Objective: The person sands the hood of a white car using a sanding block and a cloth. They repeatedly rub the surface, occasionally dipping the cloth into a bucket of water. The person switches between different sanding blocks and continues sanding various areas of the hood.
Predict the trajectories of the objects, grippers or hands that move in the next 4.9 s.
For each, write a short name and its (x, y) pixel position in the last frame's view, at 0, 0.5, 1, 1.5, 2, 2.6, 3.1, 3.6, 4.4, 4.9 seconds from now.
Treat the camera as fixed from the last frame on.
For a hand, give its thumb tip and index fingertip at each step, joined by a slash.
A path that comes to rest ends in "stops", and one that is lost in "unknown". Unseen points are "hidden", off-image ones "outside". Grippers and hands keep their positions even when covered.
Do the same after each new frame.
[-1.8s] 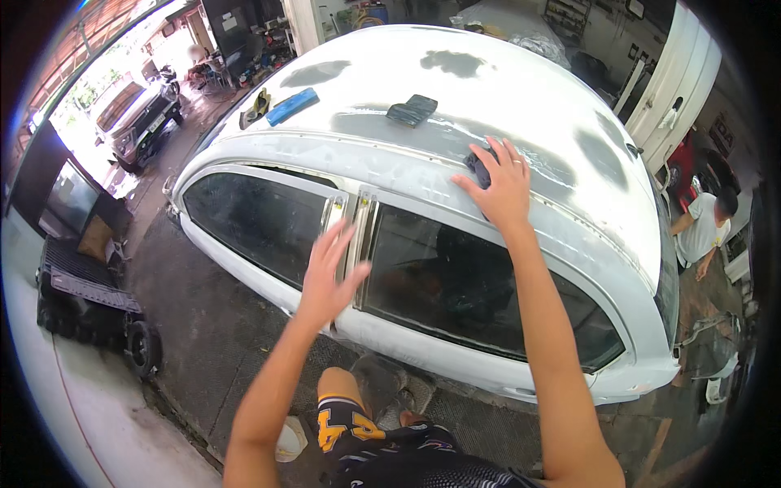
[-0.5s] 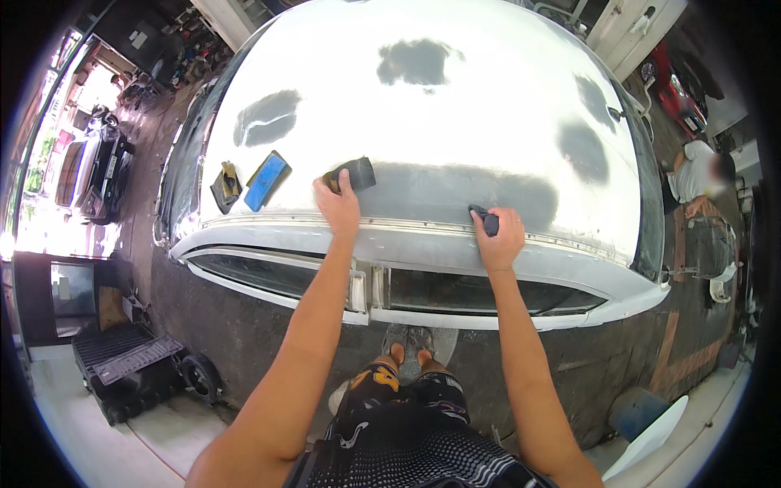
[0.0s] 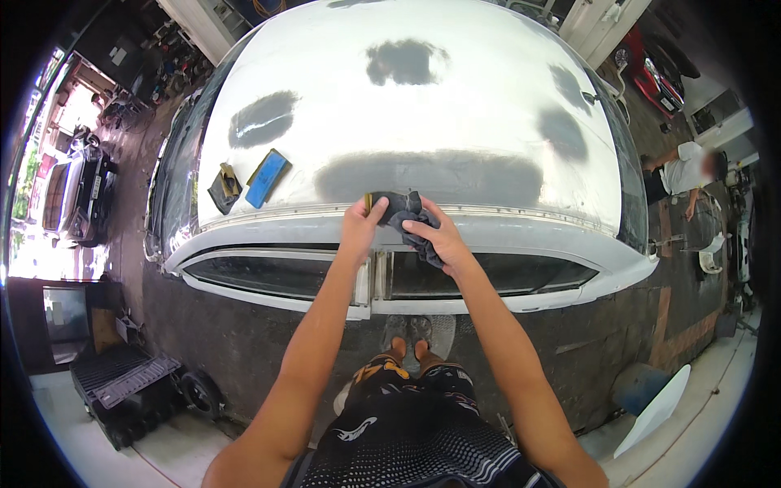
dark gray cloth: (421, 232) (415, 236) (424, 277) (430, 280) (486, 266) (416, 214) (429, 205) (426, 178) (368, 405) (362, 387)
black sandpaper-wrapped sanding block: (384, 205) (399, 206) (392, 239) (414, 231) (372, 275) (355, 349) (353, 394) (350, 409) (363, 417) (355, 424)
left hand: (381, 196)/(385, 200) (385, 219)/(388, 216) (365, 222)/(379, 210) (391, 229)/(400, 231) (372, 275)/(365, 273) (352, 348)/(349, 336) (352, 394)/(350, 388) (334, 413)/(331, 404) (366, 412)/(362, 412) (365, 387)/(366, 388)
right hand: (405, 223)/(410, 203) (401, 231)/(409, 212) (420, 264)/(417, 250) (423, 277)/(424, 260) (476, 244)/(478, 246) (399, 212)/(408, 202) (405, 200)/(421, 188) (410, 176)/(420, 152) (366, 401)/(362, 394) (397, 387)/(399, 386)

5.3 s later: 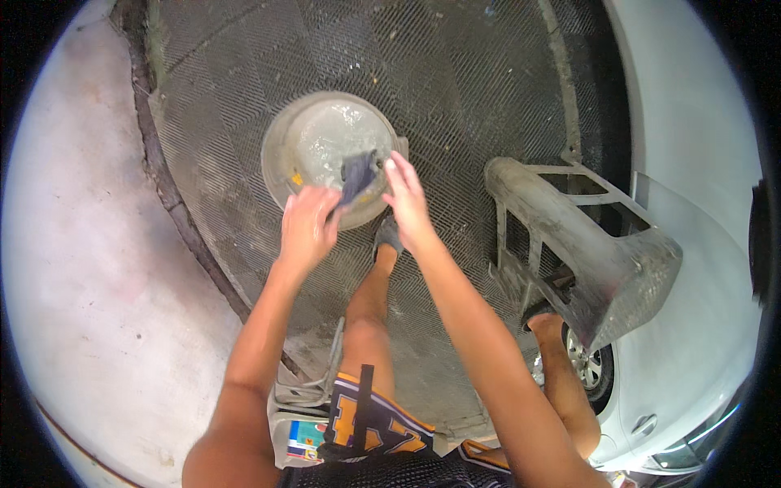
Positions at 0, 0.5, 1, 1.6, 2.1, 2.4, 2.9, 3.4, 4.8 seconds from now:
dark gray cloth: (355, 178) (262, 214) (254, 232) (477, 266) (695, 346) hidden hidden hidden hidden
black sandpaper-wrapped sanding block: (269, 251) (218, 235) (303, 148) (403, 158) (615, 213) (709, 320) hidden hidden hidden
left hand: (338, 212)/(337, 195) (173, 241)/(190, 211) (250, 204)/(276, 191) (408, 157)/(433, 152) (655, 187)/(626, 149) unknown
right hand: (390, 161)/(391, 152) (307, 182)/(288, 186) (244, 257)/(239, 220) (514, 217)/(478, 212) (711, 335)/(711, 317) unknown

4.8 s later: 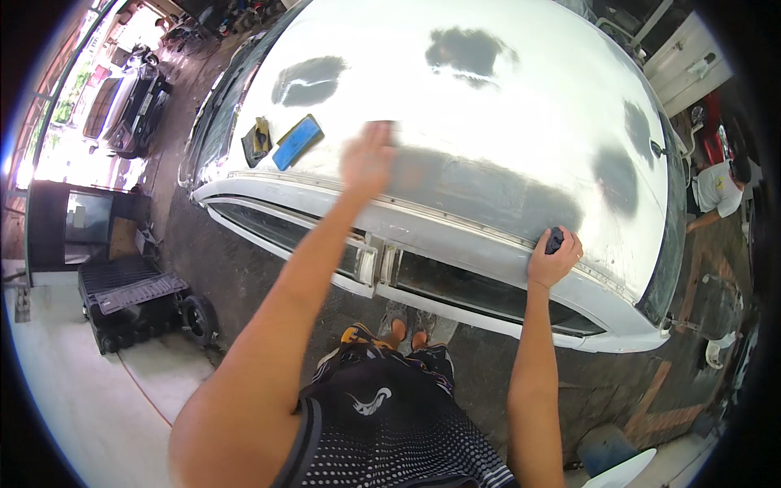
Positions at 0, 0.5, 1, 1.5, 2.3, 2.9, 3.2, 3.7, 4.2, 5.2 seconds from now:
dark gray cloth: (554, 240) (544, 233) (554, 237) (554, 238) (554, 239) (547, 239) (545, 238) (576, 249) (583, 251) (584, 250)
black sandpaper-wrapped sanding block: (382, 129) (339, 133) (393, 171) (329, 167) (337, 153) (501, 188) (471, 185) (495, 198) (520, 213) (568, 228)
left hand: (393, 151)/(388, 128) (372, 142)/(345, 126) (372, 155)/(337, 153) (373, 160)/(336, 161) (358, 147)/(331, 142) (437, 191)/(438, 164) (470, 220)/(479, 191) (468, 205)/(480, 179) (510, 250)/(529, 234) (545, 252)/(564, 237)

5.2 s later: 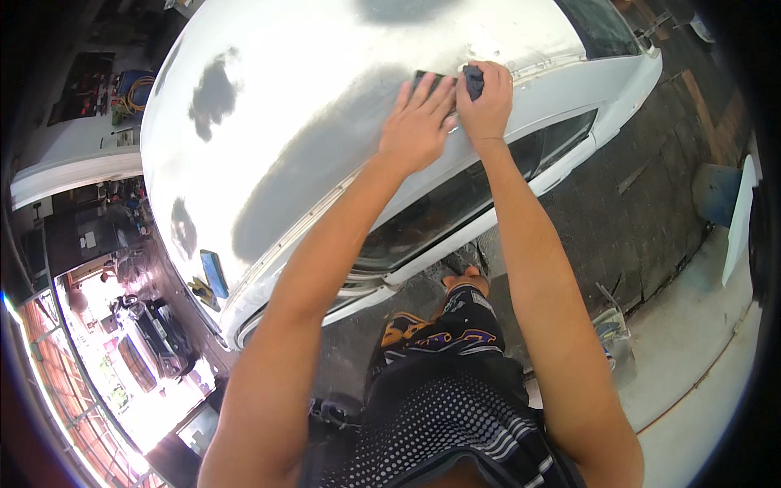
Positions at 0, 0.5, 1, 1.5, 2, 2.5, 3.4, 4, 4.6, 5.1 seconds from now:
dark gray cloth: (473, 82) (480, 82) (477, 86) (486, 89) (489, 89) (474, 87) (493, 68) (504, 78) stops
black sandpaper-wrapped sanding block: (433, 84) (430, 51) (425, 37) (298, 130) (307, 127) (270, 163) (378, 109) (436, 88) (365, 113) (356, 88)
left hand: (440, 128)/(442, 95) (447, 92)/(440, 57) (464, 72)/(445, 36) (340, 145)/(319, 114) (341, 143)/(319, 116) (305, 169)/(280, 147) (408, 145)/(402, 108) (444, 131)/(454, 101) (401, 148)/(391, 113) (391, 115)/(376, 83)
right hand: (459, 81)/(471, 67) (465, 74)/(479, 64) (466, 77)/(478, 67) (474, 82)/(487, 71) (477, 83)/(491, 71) (464, 83)/(473, 66) (480, 51)/(489, 55) (499, 57)/(509, 57) (506, 66)/(517, 65) (500, 60)/(510, 57)

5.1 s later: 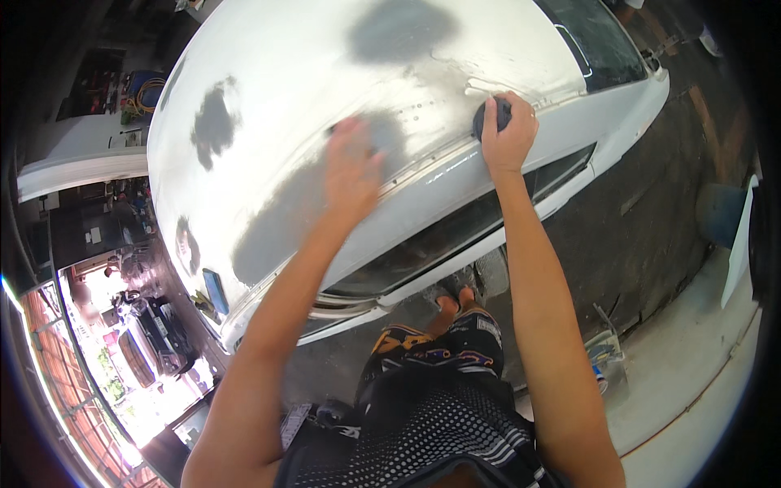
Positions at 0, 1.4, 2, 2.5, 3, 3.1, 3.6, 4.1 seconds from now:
dark gray cloth: (493, 117) (498, 117) (489, 114) (494, 115) (513, 111) (507, 107) (374, 222) (503, 108)
black sandpaper-wrapped sanding block: (343, 128) hidden (402, 91) (376, 103) (354, 132) (379, 114) (351, 186) (492, 71)
blue rectangular block: (215, 292) (215, 292) (215, 292) (215, 292) (215, 292) (215, 292) (215, 292) (223, 274)
left hand: (377, 154)/(363, 122) (347, 215)/(325, 185) (440, 124)/(427, 87) (413, 131)/(397, 100) (394, 152)/(376, 126) (417, 122)/(403, 100) (324, 206)/(331, 180) (238, 282)/(219, 276)
right hand: (488, 96)/(498, 91) (492, 99)/(504, 94) (487, 97)/(498, 90) (491, 97)/(501, 91) (509, 93)/(519, 90) (501, 86)/(511, 84) (359, 189)/(350, 189) (497, 71)/(501, 72)

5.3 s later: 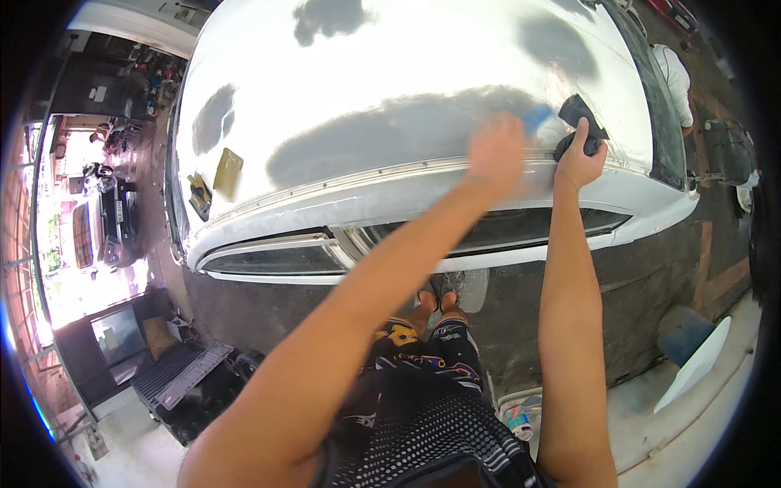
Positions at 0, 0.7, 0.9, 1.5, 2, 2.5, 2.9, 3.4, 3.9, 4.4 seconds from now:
blue rectangular block: (532, 118) (511, 121) (521, 117) (512, 83) (285, 143) (498, 96) (438, 129) (356, 143) (230, 180) (223, 181)
left hand: (510, 141)/(509, 130) (497, 151)/(495, 139) (506, 143)/(502, 127) (502, 111)/(498, 102) (290, 160)/(278, 155) (496, 127)/(495, 118) (422, 154)/(418, 134) (351, 169)/(351, 149) (245, 187)/(230, 188) (234, 176)/(217, 178)

